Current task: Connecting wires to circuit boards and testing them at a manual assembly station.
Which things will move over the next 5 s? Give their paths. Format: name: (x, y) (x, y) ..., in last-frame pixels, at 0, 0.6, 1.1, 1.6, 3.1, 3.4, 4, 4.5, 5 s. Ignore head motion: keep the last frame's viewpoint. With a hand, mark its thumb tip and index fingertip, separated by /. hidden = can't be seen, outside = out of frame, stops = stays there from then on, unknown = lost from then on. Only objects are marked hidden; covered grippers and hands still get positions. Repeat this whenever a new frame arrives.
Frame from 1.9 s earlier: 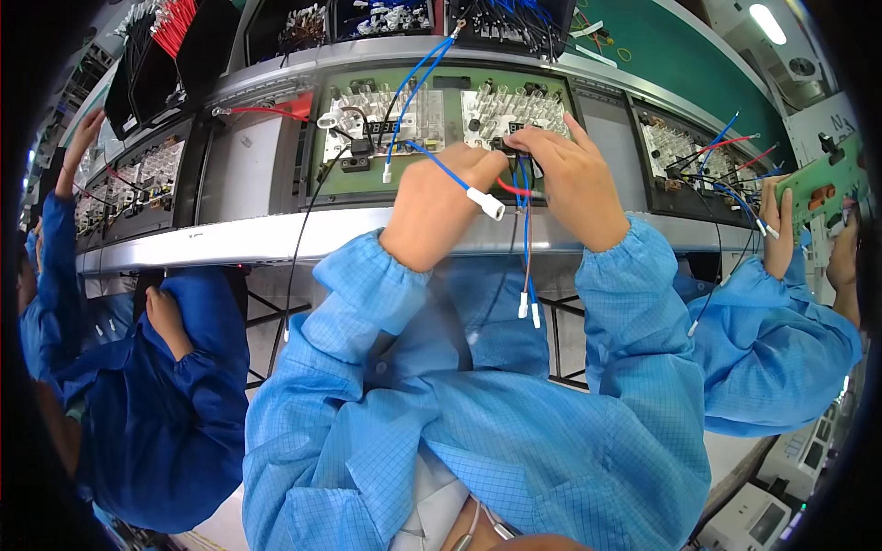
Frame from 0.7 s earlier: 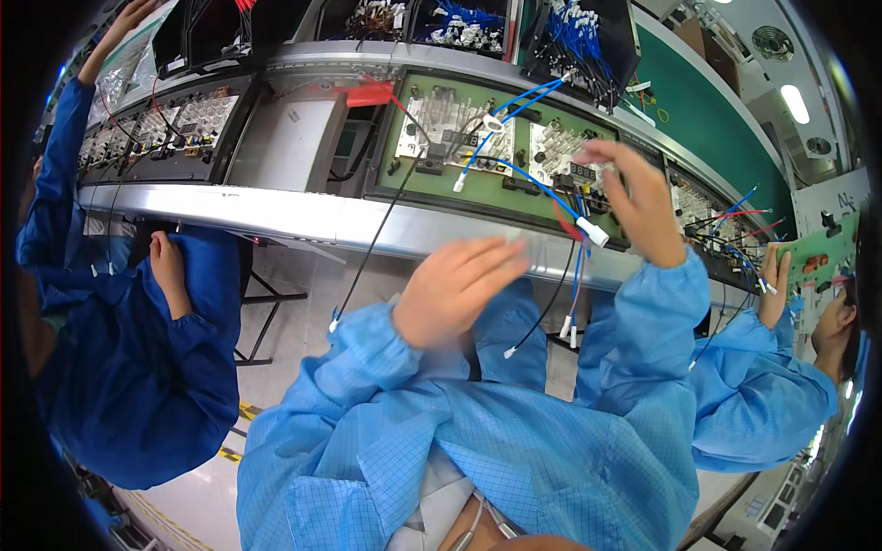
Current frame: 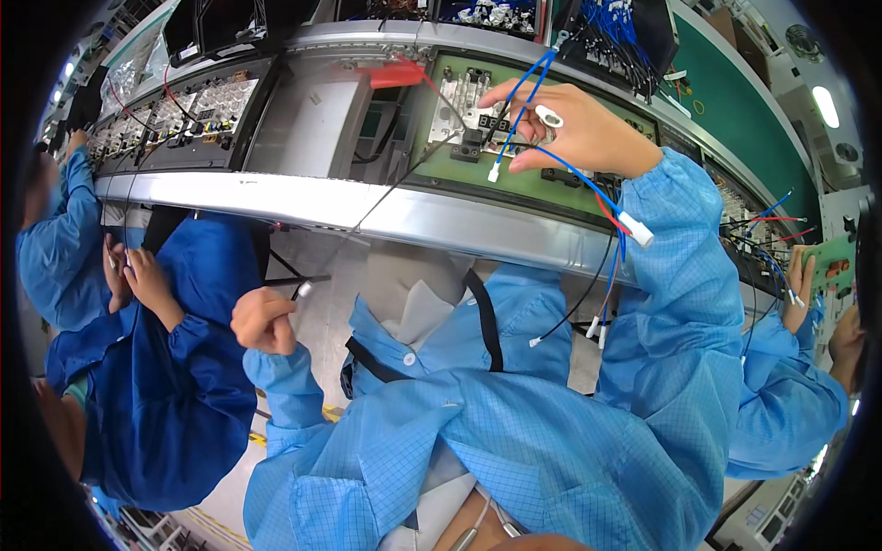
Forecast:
bunch of blue and brown wires with white connectors: (579, 176) (564, 110) (639, 202) (636, 191) (614, 230) stops
red and black wire pair: (444, 102) (444, 102) (444, 102) (444, 102) (552, 125) (545, 140) (516, 204) (545, 223) (532, 230)
left hand: (281, 310)/(287, 303) (355, 67)/(369, 54) (547, 126)/(559, 117) (557, 139)/(566, 134) (538, 117)/(555, 115) (535, 151)/(568, 138) (542, 170)/(558, 158) (545, 185)/(559, 179) (545, 188)/(561, 179)
right hand: (518, 168)/(485, 107) (489, 146)/(478, 134) (590, 179)/(583, 161) (589, 194)/(582, 183) (616, 157)/(593, 147) (617, 160)/(592, 148) (612, 174)/(589, 162) stops

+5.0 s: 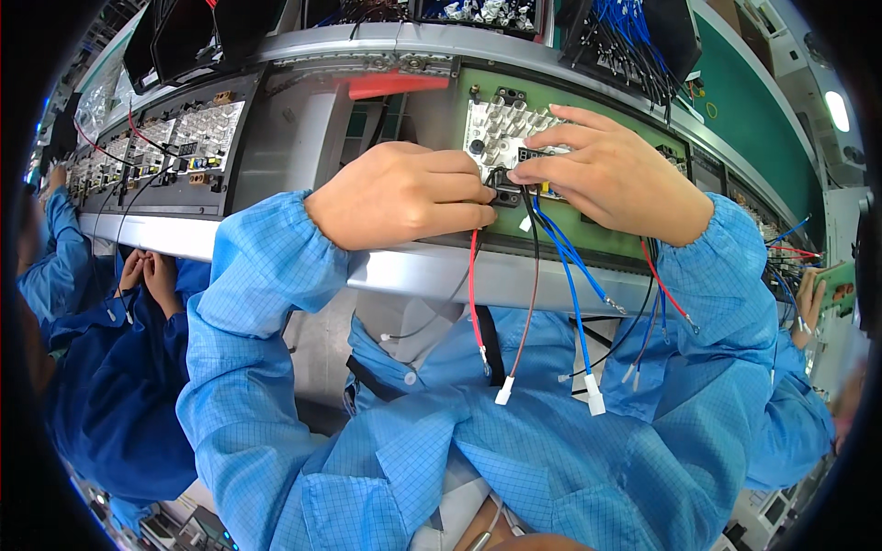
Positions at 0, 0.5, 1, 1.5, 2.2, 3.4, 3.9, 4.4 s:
red and black wire pair: (474, 248) (434, 254) (455, 257) (479, 257) (436, 243) (450, 262) stops
left hand: (461, 217)/(480, 205) (439, 217)/(459, 206) (444, 220)/(460, 209) (447, 225)/(467, 212) (422, 216)/(454, 206) (376, 188)/(375, 195) (261, 270)/(260, 277) (274, 267)/(282, 271)
right hand: (559, 190)/(529, 174) (557, 184)/(518, 166) (555, 187)/(519, 167) (553, 184)/(516, 161) (578, 140)/(540, 118) (734, 488)/(765, 444) unknown

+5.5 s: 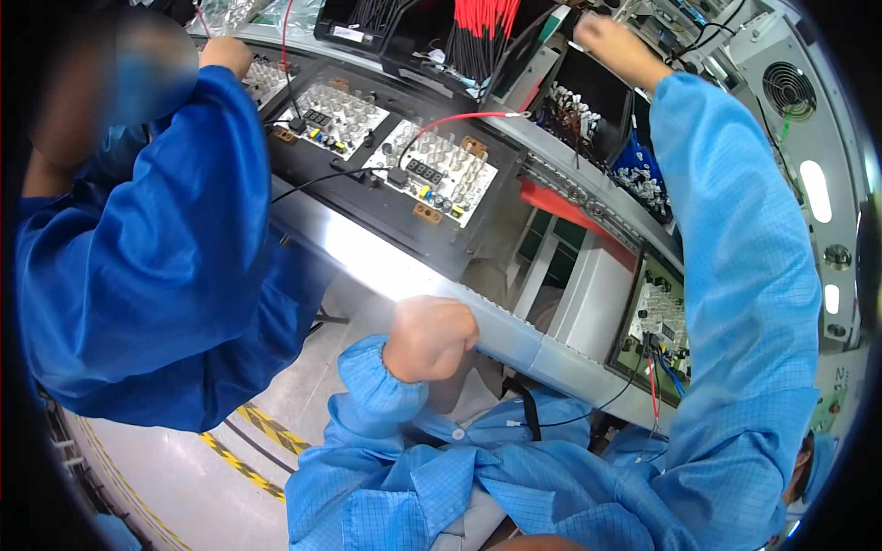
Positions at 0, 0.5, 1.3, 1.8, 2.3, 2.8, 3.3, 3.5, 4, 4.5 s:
brown wire with white connector: hidden hidden hidden hidden (566, 92) (601, 45) (399, 289) (364, 296) (459, 237) (550, 280)
brown wire with white connector: hidden hidden hidden hidden hidden (598, 44) (409, 130) (390, 165) (396, 193) (429, 365)
left hand: (458, 338)/(458, 342) (451, 343)/(459, 343) (444, 337)/(447, 339) (439, 336)/(444, 339) (436, 333)/(442, 336) (435, 306)/(460, 296) (460, 295)/(448, 256) (458, 298)/(449, 284) (407, 278)/(414, 264) (424, 291)/(426, 280)
right hand: (570, 37)/(571, 37) (552, 119)/(568, 120) (549, 118)/(563, 122) (549, 109)/(565, 121) (553, 97)/(565, 110) (606, 14)/(607, 25) (441, 303)/(476, 273) (434, 320)/(465, 291) (461, 273)/(469, 253) (507, 259)/(506, 251)

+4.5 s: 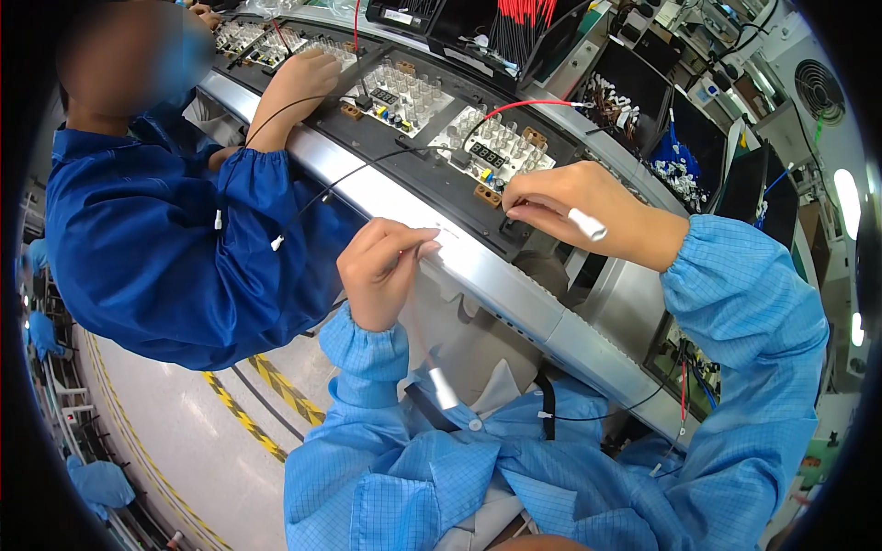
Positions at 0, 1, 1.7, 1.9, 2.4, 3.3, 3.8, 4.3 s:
brown wire with white connector: (540, 201) (508, 160) (590, 228) (552, 202) stops
brown wire with white connector: (418, 317) (388, 320) (415, 81) (421, 124) (426, 111) (377, 125) (372, 134) (372, 134)
left hand: (429, 244)/(430, 229) (443, 247)/(439, 235) (440, 122)/(435, 121) (437, 119)/(437, 113) (444, 125)/(438, 120) (409, 133)/(412, 130) (379, 164)/(373, 151) (452, 332)/(458, 324)
right hand: (516, 213)/(515, 204) (486, 163)/(488, 154) (564, 202)/(552, 184) (589, 232)/(568, 193) (621, 307)/(602, 302) (731, 126)/(734, 133) (682, 172)/(696, 177) (716, 199)/(706, 198)

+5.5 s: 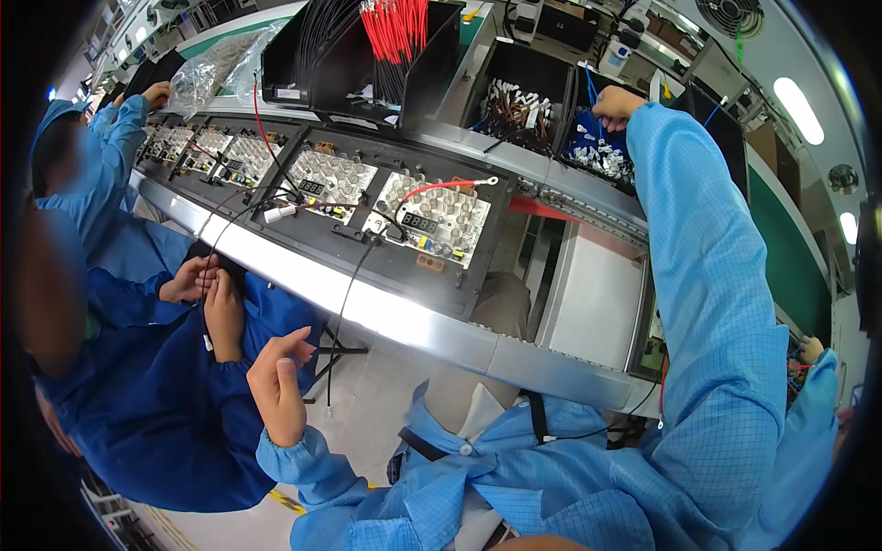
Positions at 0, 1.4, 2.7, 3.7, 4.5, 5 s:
blue two-branch wire: (593, 91) outside (446, 144) (559, 193) (659, 101) (558, 123)
blue two-branch wire: (593, 91) outside (419, 156) (539, 199) (176, 242) (229, 182)
left hand: (285, 347)/(306, 332) (402, 268)/(412, 244) (429, 244)/(437, 230) (455, 282)/(472, 275) (235, 222)/(244, 222) (296, 173)/(292, 166)
right hand: (595, 113)/(602, 117) outside (447, 188)/(422, 184) (548, 193)/(520, 204) (606, 138)/(576, 133) (516, 167)/(493, 173)

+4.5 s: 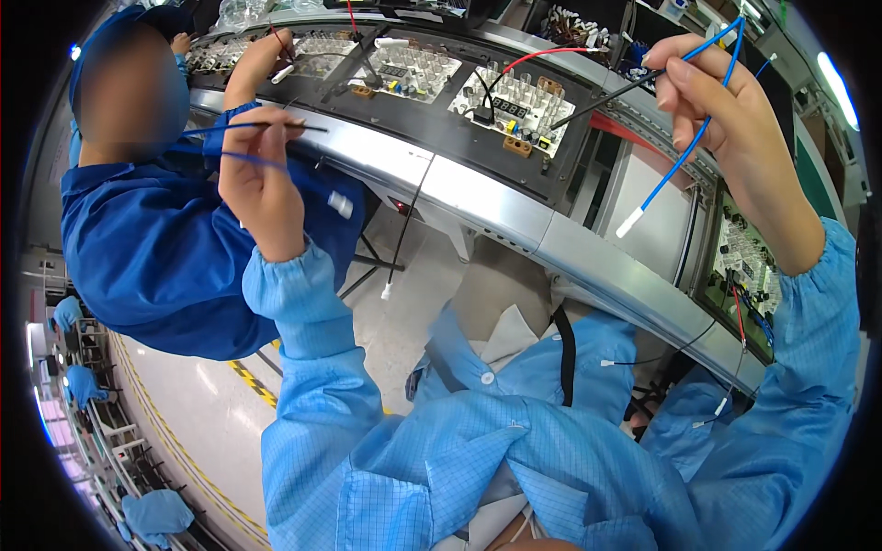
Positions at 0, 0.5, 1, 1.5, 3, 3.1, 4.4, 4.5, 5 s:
blue two-branch wire: (730, 34) (623, 43) (588, 52) (581, 49) (551, 33) (553, 34) (550, 56) (562, 58) (459, 124)
blue two-branch wire: (207, 141) (270, 90) (292, 97) (293, 90) (330, 47) (329, 46) (310, 72) (305, 81) (306, 84)
left hand: (273, 120)/(283, 121) (344, 82)/(339, 76) (349, 85)/(343, 74) (348, 87)/(347, 74) (367, 83)/(369, 65) (367, 86)/(370, 67) (365, 87)/(363, 78) (363, 92)/(360, 83) (346, 111)/(347, 103)
right hand: (679, 58)/(647, 54) (583, 82)/(557, 90) (557, 91)/(535, 97) (553, 91)/(534, 99) (533, 74)/(522, 92) (534, 78)/(523, 96) (525, 130)/(509, 109) (538, 139)/(521, 113) (530, 163)/(509, 125)

